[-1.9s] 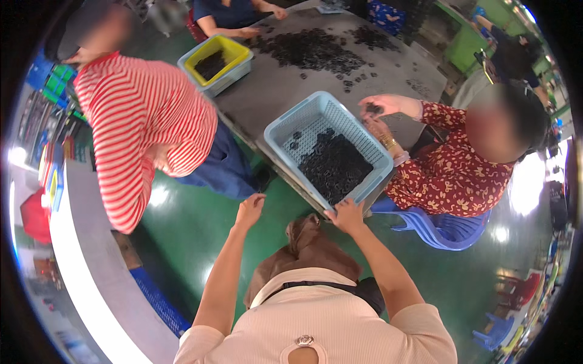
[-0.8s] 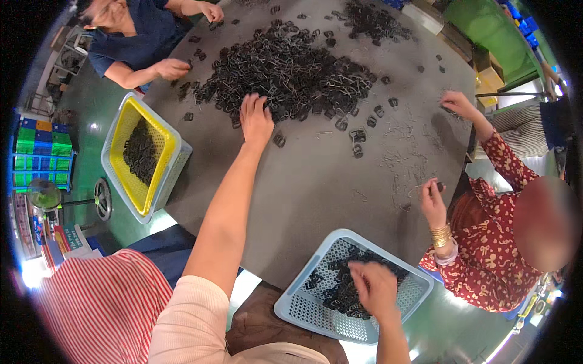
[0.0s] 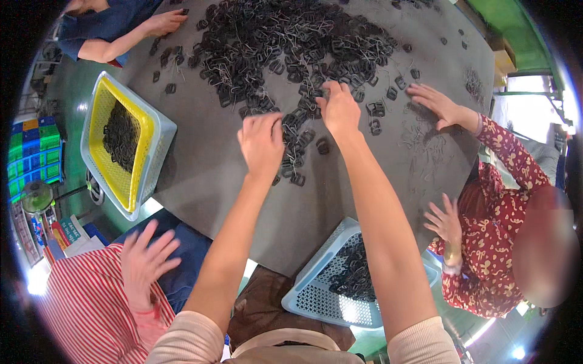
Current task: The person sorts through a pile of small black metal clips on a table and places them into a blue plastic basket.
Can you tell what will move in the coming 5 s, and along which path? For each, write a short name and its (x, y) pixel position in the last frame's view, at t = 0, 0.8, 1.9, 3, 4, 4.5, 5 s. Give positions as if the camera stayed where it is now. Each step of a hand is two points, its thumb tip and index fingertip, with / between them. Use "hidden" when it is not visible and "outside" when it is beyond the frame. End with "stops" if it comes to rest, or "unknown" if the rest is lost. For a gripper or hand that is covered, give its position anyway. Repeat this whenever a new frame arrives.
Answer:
left hand: (280, 124)/(278, 116) (289, 132)/(291, 121) (423, 360)/outside (528, 262)/(531, 263) (546, 126)/(547, 122) (510, 66)/(508, 62) (473, 75)/(471, 77)
right hand: (321, 99)/(325, 89) (321, 130)/(325, 115) (404, 346)/(406, 345) (497, 265)/(497, 266) (521, 90)/(519, 89) (494, 62)/(491, 61) (469, 59)/(466, 57)

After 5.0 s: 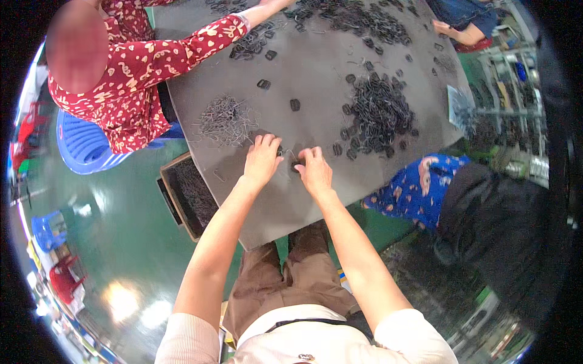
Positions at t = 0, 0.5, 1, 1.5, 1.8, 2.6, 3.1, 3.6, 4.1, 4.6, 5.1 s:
left hand: (278, 157)/(278, 142) (282, 152)/(277, 142) (288, 127)/(286, 110) (280, 161)/(276, 140) (278, 158)/(277, 140) (298, 150)/(296, 139) (330, 163)/(323, 155) (326, 161)/(320, 164) (309, 131)/(306, 137) (321, 106)/(310, 102) (317, 129)/(309, 139)
right hand: (299, 167)/(303, 158) (293, 103)/(296, 100) (323, 105)/(325, 96) (338, 81)/(342, 71) (328, 111)/(327, 97) (339, 126)/(347, 113) (357, 127)/(357, 124) (328, 116)/(333, 112) (353, 128)/(352, 122) (365, 101)/(360, 96) (313, 93)/(324, 82)

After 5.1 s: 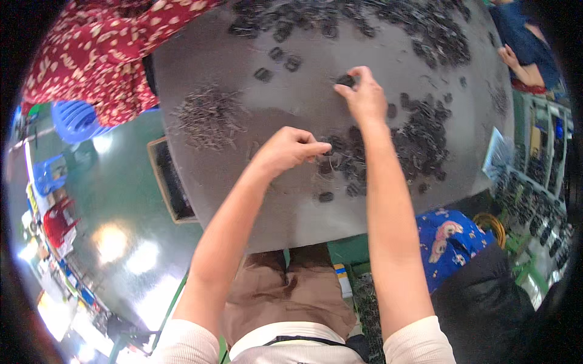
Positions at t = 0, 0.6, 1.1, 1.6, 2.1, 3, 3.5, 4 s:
left hand: (324, 146)/(312, 153) (308, 182)/(298, 190) (259, 200)/(262, 198) (239, 187)/(245, 188) (224, 171)/(232, 167) (249, 129)/(251, 120) (269, 170)/(289, 164) (152, 270)/(159, 267)
right hand: (336, 89)/(355, 77) (323, 110)/(321, 108) (234, 104)/(243, 101) (245, 101)/(254, 101) (238, 96)/(241, 96) (345, 90)/(354, 87) (316, 120)/(308, 114) (159, 248)/(161, 248)

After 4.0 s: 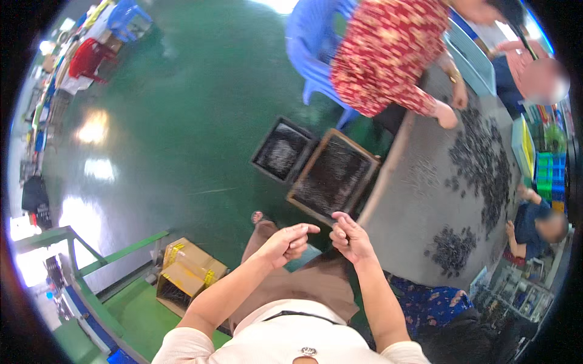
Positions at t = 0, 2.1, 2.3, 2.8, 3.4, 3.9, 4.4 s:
nearly empty blue plastic basket: (520, 146) (520, 146) (520, 146) (520, 146) (529, 147) (516, 118) (508, 21)
left hand: (303, 228)/(314, 231) outside outside (485, 47)/(482, 45) (485, 60)/(482, 57) (490, 59)/(486, 54) (498, 21)/(492, 17)
right hand: (340, 218)/(333, 218) outside (454, 7)/(453, 10) (508, 122)/(505, 126) (515, 142)/(510, 150) (507, 114)/(503, 125) (481, 1)/outside

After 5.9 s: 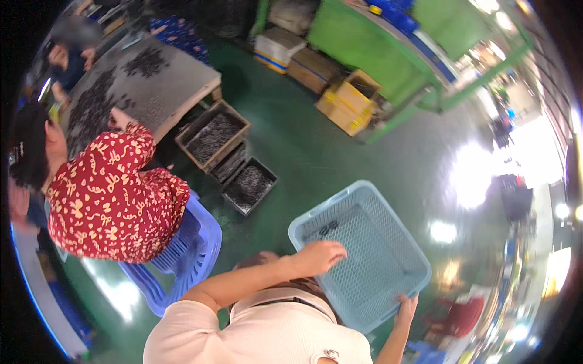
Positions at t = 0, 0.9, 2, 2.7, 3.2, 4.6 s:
nearly empty blue plastic basket: (361, 255) (277, 63) (240, 70) (254, 70) (265, 72) (270, 78)
pile of thin wire hooks: (141, 114) (141, 114) (153, 122) (182, 113) hidden hidden
left hand: (340, 259)/(342, 256) (266, 35)/(265, 33) (253, 80)/(252, 91) (277, 75)/(276, 89) (288, 77)/(286, 92) (293, 81)/(293, 97)
right hand: (399, 299)/(412, 282) (308, 25)/(301, 22) (151, 119)/(140, 126) (188, 116)/(179, 121) (205, 115)/(196, 121) (204, 116)/(196, 122)

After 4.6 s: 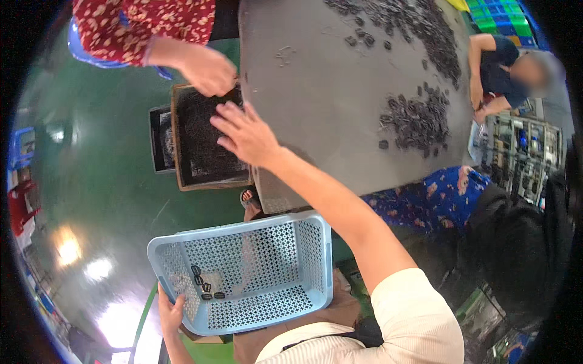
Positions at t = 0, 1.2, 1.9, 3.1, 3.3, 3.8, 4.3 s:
nearly empty blue plastic basket: (242, 273) (235, 266) (302, 216) (343, 196) stops
left hand: (181, 297)/(164, 276) (170, 312)/(145, 286) (233, 216)/(215, 194) (352, 78)/(353, 62) (369, 75)/(368, 67) (359, 80)/(352, 74) (373, 80)/(365, 78)
right hand: (221, 141)/(216, 120) (353, 108)/(362, 102) (390, 94)/(385, 90) (389, 90)/(394, 88) (393, 81)/(395, 82) (419, 99)/(414, 99) (387, 101)/(392, 97)

